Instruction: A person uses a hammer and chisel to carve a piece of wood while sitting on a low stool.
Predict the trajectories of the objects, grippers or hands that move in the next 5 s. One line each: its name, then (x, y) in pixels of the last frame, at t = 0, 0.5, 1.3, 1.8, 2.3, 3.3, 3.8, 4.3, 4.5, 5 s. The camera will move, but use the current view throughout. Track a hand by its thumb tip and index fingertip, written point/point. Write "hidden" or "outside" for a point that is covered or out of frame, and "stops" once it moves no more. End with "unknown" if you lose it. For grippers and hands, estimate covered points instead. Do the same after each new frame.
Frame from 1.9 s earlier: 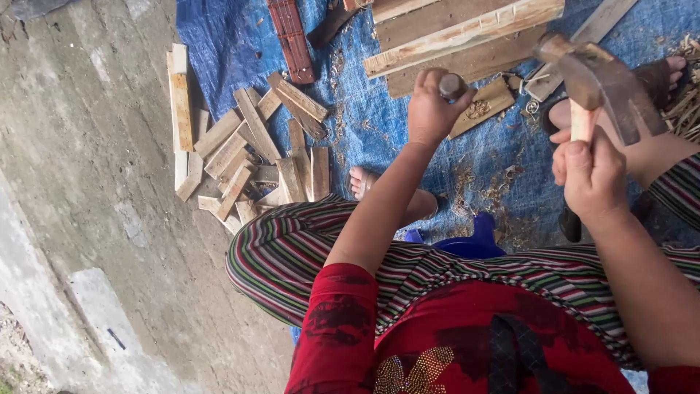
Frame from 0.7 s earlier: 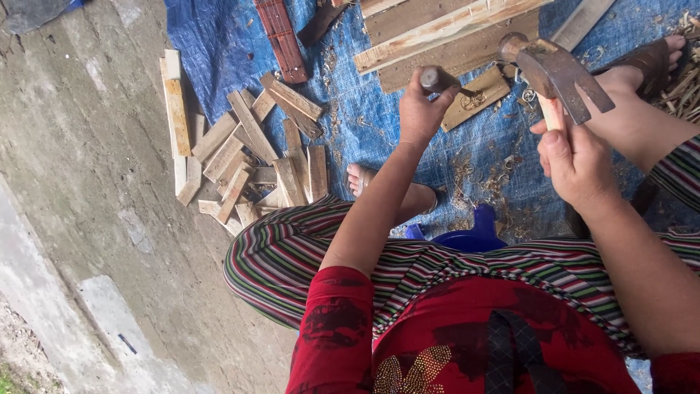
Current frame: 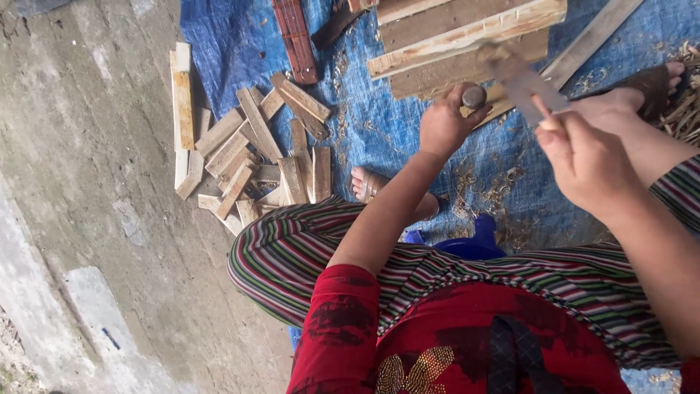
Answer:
claw hammer: (541, 109) (537, 122) (525, 127) (581, 115) (570, 121) (534, 129) (550, 138) (571, 128) (578, 128) (529, 135)
wooden-handled chisel: (474, 97) (474, 101) (477, 100) (443, 98) (419, 115) (484, 100) (469, 96) (425, 113) (443, 100) (485, 111)
left hand: (491, 108)/(474, 93) (489, 111)/(475, 93) (493, 110)/(478, 88) (453, 107)/(443, 94) (404, 116)/(398, 117) (502, 114)/(485, 89) (487, 107)/(475, 91) (415, 110)/(411, 112) (457, 100)/(443, 100) (501, 120)/(485, 98)
right hand: (548, 134)/(547, 133) (545, 154)/(544, 121) (535, 150)/(536, 150) (579, 140)/(555, 153) (569, 143)/(547, 155) (544, 157)/(535, 138) (551, 159)/(534, 164) (569, 152)/(547, 154) (576, 150)/(551, 153) (543, 158)/(539, 139)

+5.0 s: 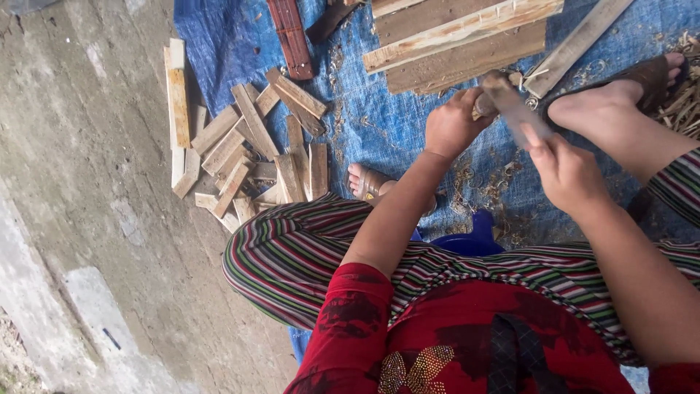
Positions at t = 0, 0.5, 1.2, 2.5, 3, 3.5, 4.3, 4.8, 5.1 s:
claw hammer: (527, 129) (533, 134) (541, 142) (525, 139) (534, 125) (532, 113) stops
wooden-handled chisel: (482, 105) (480, 101) (478, 101) (474, 102) (451, 98) (435, 102) (442, 100) (449, 95) (449, 95)
left hand: (499, 114)/(482, 92) (497, 109)/(481, 94) (493, 112)/(477, 92) (490, 111)/(476, 95) (474, 100)/(462, 96) (432, 95)/(425, 98) (439, 91)/(431, 97) (470, 96)/(453, 95) (472, 99)/(451, 94)
right hand: (541, 152)/(537, 133) (539, 158)/(531, 152) (542, 164)/(533, 160) (528, 160)/(533, 163) (538, 150)/(526, 155) (535, 118)/(532, 140) (531, 119)/(529, 141) stops

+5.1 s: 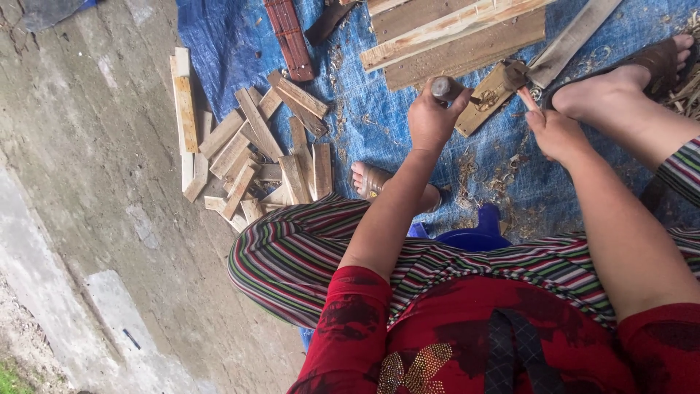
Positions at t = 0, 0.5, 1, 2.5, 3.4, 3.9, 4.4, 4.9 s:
claw hammer: (530, 102) (528, 97) (539, 89) (536, 87) (542, 93) (525, 116) (522, 94) (509, 95)
wooden-handled chisel: (447, 90) (450, 88) (453, 87) (468, 86) (484, 76) (489, 82) stops
left hand: (471, 93)/(450, 88) (473, 90)/(453, 86) (473, 90)/(457, 82) (488, 92)/(471, 78) (499, 89)/(482, 72) (512, 104)/(490, 102) (507, 94)/(488, 79) (505, 179)/(525, 169)
right hand: (530, 111)/(534, 132) (530, 108)/(533, 128) (543, 103)/(534, 119) (541, 103)/(530, 117) (549, 120)/(541, 118) (528, 133)/(525, 125) (531, 120)/(519, 131) (517, 114)/(513, 118)

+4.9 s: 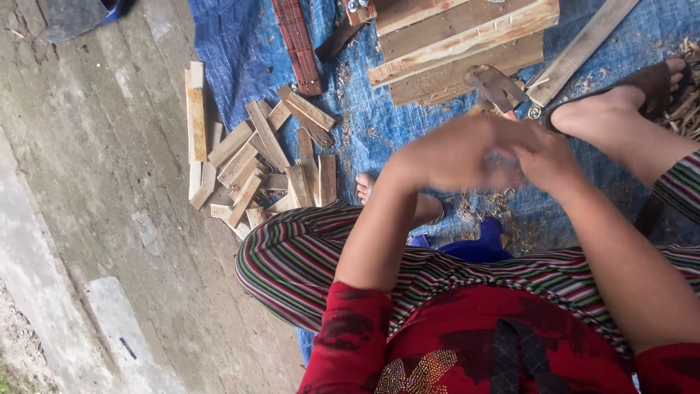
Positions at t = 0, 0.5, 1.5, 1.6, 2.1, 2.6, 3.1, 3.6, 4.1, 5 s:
claw hammer: (507, 109) (519, 107) (550, 119) (531, 119) (510, 121) (551, 109) (540, 104) (539, 112) (548, 108) (553, 202)
wooden-handled chisel: (490, 98) (489, 94) (486, 100) (488, 101) (481, 106) (436, 101) (457, 91) (460, 104) (465, 121) (472, 127)
left hand: (504, 186)/(523, 178) (487, 197)/(509, 181) (495, 113)/(481, 91) (498, 113)/(482, 95) (493, 114)/(476, 106) (441, 103)/(434, 99) (472, 102)/(461, 86) (471, 112)/(464, 94) (483, 124)/(463, 113) (487, 129)/(473, 114)
right hand: (515, 127)/(512, 131) (525, 123)/(517, 137) (541, 142)/(528, 143) (527, 143)/(525, 142) (510, 140)/(517, 142) (546, 125)/(533, 140) (545, 123)/(534, 138) (538, 129)/(528, 138) (543, 127)/(533, 133) (547, 205)/(558, 202)

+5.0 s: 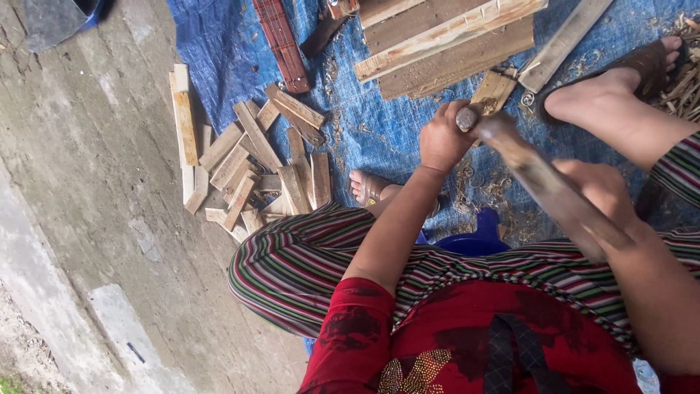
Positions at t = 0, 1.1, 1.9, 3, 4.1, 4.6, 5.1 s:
claw hammer: (552, 192) (556, 112) (525, 132) (583, 122) (526, 155) (594, 146) (542, 153)
wooden-handled chisel: (467, 118) (458, 108) hidden (500, 88) (489, 102) (459, 102) (425, 103)
left hand: (483, 120)/(468, 105) (479, 112)/(463, 103) (498, 99)/(496, 84) (504, 102)/(504, 72) (496, 110)/(497, 95) (472, 111)/(470, 87) (420, 109)/(417, 96)
right hand: (546, 195)/(558, 191) (557, 141)/(550, 146) (515, 158)/(530, 164) (571, 152)/(587, 88) (531, 183)/(522, 140) (574, 171)/(574, 129) (530, 168)/(529, 174)

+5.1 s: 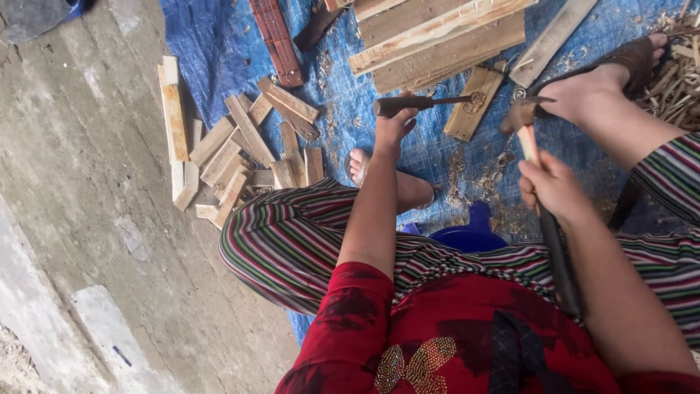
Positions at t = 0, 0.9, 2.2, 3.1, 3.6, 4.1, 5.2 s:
claw hammer: (530, 151) (516, 134) (554, 136) (568, 130) stops
wooden-handled chisel: (419, 103) (429, 100) (468, 94) (475, 92) (471, 95) (482, 99) (482, 103)
left hand: (414, 109)/(411, 96) (426, 95)/(414, 93) (485, 101)/(476, 86) (489, 108)/(479, 85) (491, 105)/(469, 88) (492, 113)/(491, 86) (500, 108)/(477, 97)
right hand: (520, 166)/(519, 172) (502, 136)/(503, 135) (540, 162)/(536, 142) (553, 151)/(547, 133) (549, 153)/(546, 133) stops

